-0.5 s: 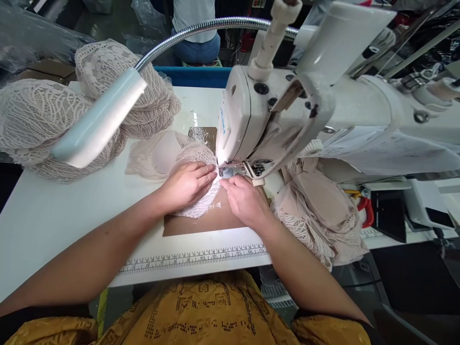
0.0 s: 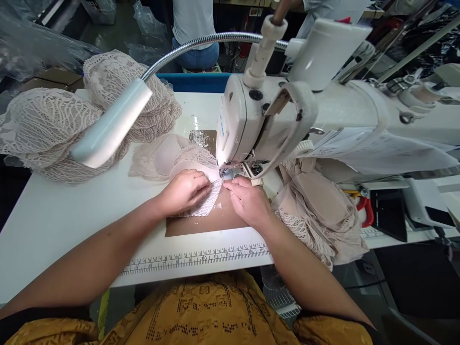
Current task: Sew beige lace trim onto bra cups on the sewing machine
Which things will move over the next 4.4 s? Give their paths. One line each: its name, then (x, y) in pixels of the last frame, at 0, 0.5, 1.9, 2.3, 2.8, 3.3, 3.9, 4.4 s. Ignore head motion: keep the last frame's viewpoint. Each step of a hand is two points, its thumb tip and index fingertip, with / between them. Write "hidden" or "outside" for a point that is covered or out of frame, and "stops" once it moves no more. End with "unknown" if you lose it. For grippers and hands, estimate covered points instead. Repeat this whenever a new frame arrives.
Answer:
beige bra cup with lace trim: (198, 178) (198, 178) (196, 177) (196, 177) (195, 175) (195, 175) (194, 171) (193, 167)
left hand: (212, 187)/(206, 192) (209, 203)/(221, 189) (201, 202)/(217, 203) (204, 206)/(217, 206) (207, 205)/(216, 205) (212, 193)/(220, 186) (212, 192)/(220, 184) (208, 185)/(219, 178)
right hand: (234, 191)/(221, 185) (232, 195)/(221, 190) (230, 202)/(217, 202) (232, 203)/(220, 204) (229, 204)/(219, 206) (230, 205)/(222, 208) (230, 195)/(222, 193) (232, 191)/(220, 182)

